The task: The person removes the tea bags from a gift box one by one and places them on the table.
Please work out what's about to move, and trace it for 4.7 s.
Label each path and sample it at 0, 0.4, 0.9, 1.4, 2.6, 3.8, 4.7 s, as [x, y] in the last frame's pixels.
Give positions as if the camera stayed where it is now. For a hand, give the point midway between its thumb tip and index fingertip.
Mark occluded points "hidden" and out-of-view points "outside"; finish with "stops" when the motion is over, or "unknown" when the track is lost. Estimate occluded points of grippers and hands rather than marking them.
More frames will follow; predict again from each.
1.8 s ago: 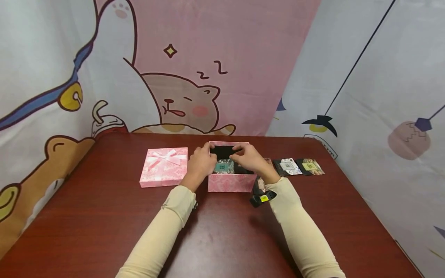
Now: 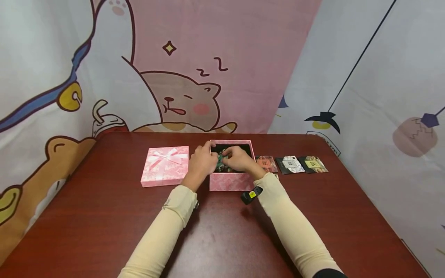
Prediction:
teal tea bag packet: [222, 161] [224, 156] [244, 151] [272, 157] [296, 184] stops
right hand: [227, 159] [232, 154] [256, 150] [287, 155] [312, 183] [309, 173] [272, 146]

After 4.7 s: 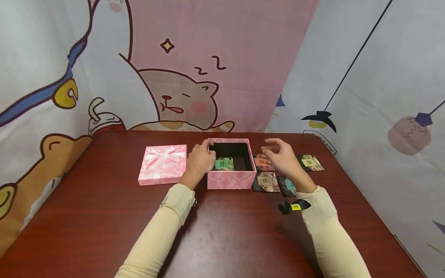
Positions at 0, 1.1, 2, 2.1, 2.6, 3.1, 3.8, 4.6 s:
green tea bag packet: [224, 164] [224, 164] [221, 160] [220, 159] [224, 155] [251, 149] [308, 163] [321, 183]
right hand: [269, 145] [230, 150] [227, 152] [225, 153] [233, 151] [264, 145] [321, 159] [334, 178]

